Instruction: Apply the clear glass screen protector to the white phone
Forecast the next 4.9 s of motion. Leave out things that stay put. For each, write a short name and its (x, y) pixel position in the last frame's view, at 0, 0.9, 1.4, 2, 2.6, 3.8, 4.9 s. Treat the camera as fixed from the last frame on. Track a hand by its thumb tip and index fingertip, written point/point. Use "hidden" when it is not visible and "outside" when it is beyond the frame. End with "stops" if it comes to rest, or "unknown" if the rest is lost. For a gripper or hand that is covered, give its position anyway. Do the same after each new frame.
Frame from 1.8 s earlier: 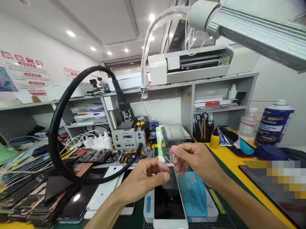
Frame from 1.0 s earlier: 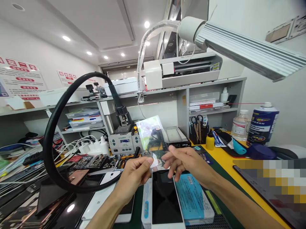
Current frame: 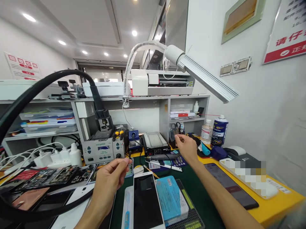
left hand: (130, 158)/(131, 163) (125, 156)/(127, 162) (126, 183)/(133, 161) (125, 184)/(136, 164) (125, 181)/(134, 169) (133, 157)/(142, 160) (128, 161)/(136, 177)

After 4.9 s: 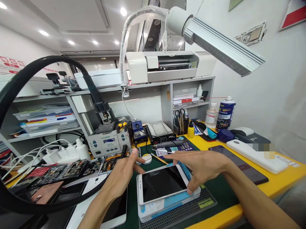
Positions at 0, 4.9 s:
left hand: (137, 151)/(146, 165) (134, 154)/(130, 155)
right hand: (193, 197)/(165, 156) (247, 168)/(249, 163)

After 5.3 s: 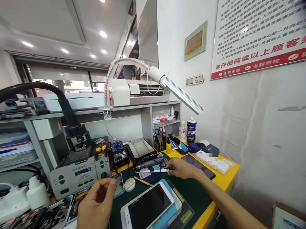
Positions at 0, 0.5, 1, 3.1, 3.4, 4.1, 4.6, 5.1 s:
left hand: (117, 180)/(112, 183) (117, 180)/(113, 184) (118, 180)/(114, 185) (120, 183)/(116, 186) (121, 183)/(117, 187) (121, 183)/(117, 187) (118, 180)/(114, 184) (115, 181)/(115, 182)
right hand: (166, 171)/(166, 167) (165, 167)/(164, 163) (161, 163)/(160, 159) (162, 164)/(161, 160) (162, 163)/(161, 159) (162, 163)/(162, 159) (162, 161)/(162, 157) (161, 158)/(162, 157)

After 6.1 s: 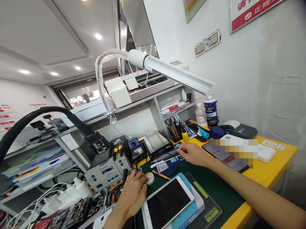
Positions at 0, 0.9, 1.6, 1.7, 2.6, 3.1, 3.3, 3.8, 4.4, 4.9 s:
thin yellow-handled brush: (162, 176) (162, 176) (165, 177) (165, 177) (136, 174) (140, 175) (142, 177) (145, 180) (141, 179) (141, 180)
left hand: (143, 182)/(150, 183) (143, 180)/(151, 181) (164, 179)/(163, 174) (166, 179)/(164, 174) (136, 172)/(136, 174) (134, 177)/(136, 180) (138, 180)/(140, 180) (139, 182)/(145, 187) (139, 181)/(142, 182) (137, 180)/(142, 187)
right hand: (177, 152)/(179, 151) (177, 151)/(179, 150) (178, 152)/(179, 150) (178, 152)/(179, 149) (153, 171)/(152, 166) (151, 167)/(155, 171) (152, 167)/(157, 172) (153, 170)/(159, 174) (151, 165)/(157, 175) (152, 167)/(157, 177)

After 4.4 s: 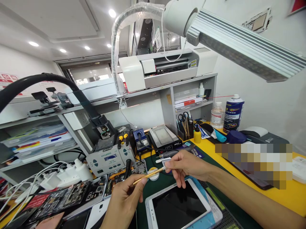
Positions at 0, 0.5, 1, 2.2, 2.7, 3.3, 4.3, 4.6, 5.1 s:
left hand: (148, 178)/(149, 179) (147, 177)/(150, 185) (146, 176)/(145, 176) (146, 177)/(146, 189) (151, 180)/(148, 182) (143, 173)/(142, 177) (142, 170)/(139, 188) (140, 174)/(138, 189) (146, 178)/(145, 190)
right hand: (164, 163)/(168, 174) (165, 165)/(168, 176) (163, 163)/(167, 173) (163, 168)/(169, 177) (163, 168)/(170, 178) (163, 163)/(167, 173) (163, 162)/(167, 173) (164, 162)/(167, 173) (166, 161)/(172, 168)

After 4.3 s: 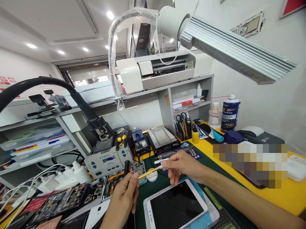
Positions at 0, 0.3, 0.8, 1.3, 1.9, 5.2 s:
thin yellow-handled brush: (149, 172) (149, 172) (149, 176) (151, 182) (154, 183) (155, 184)
left hand: (139, 171)/(137, 190) (138, 175)/(136, 191) (144, 179)/(143, 191) (144, 183)/(147, 193) (145, 188)/(145, 193) (143, 196)/(143, 192)
right hand: (161, 163)/(165, 173) (162, 163)/(165, 174) (164, 162)/(170, 169) (165, 154)/(171, 162) (168, 147)/(172, 155) (151, 136)/(153, 133)

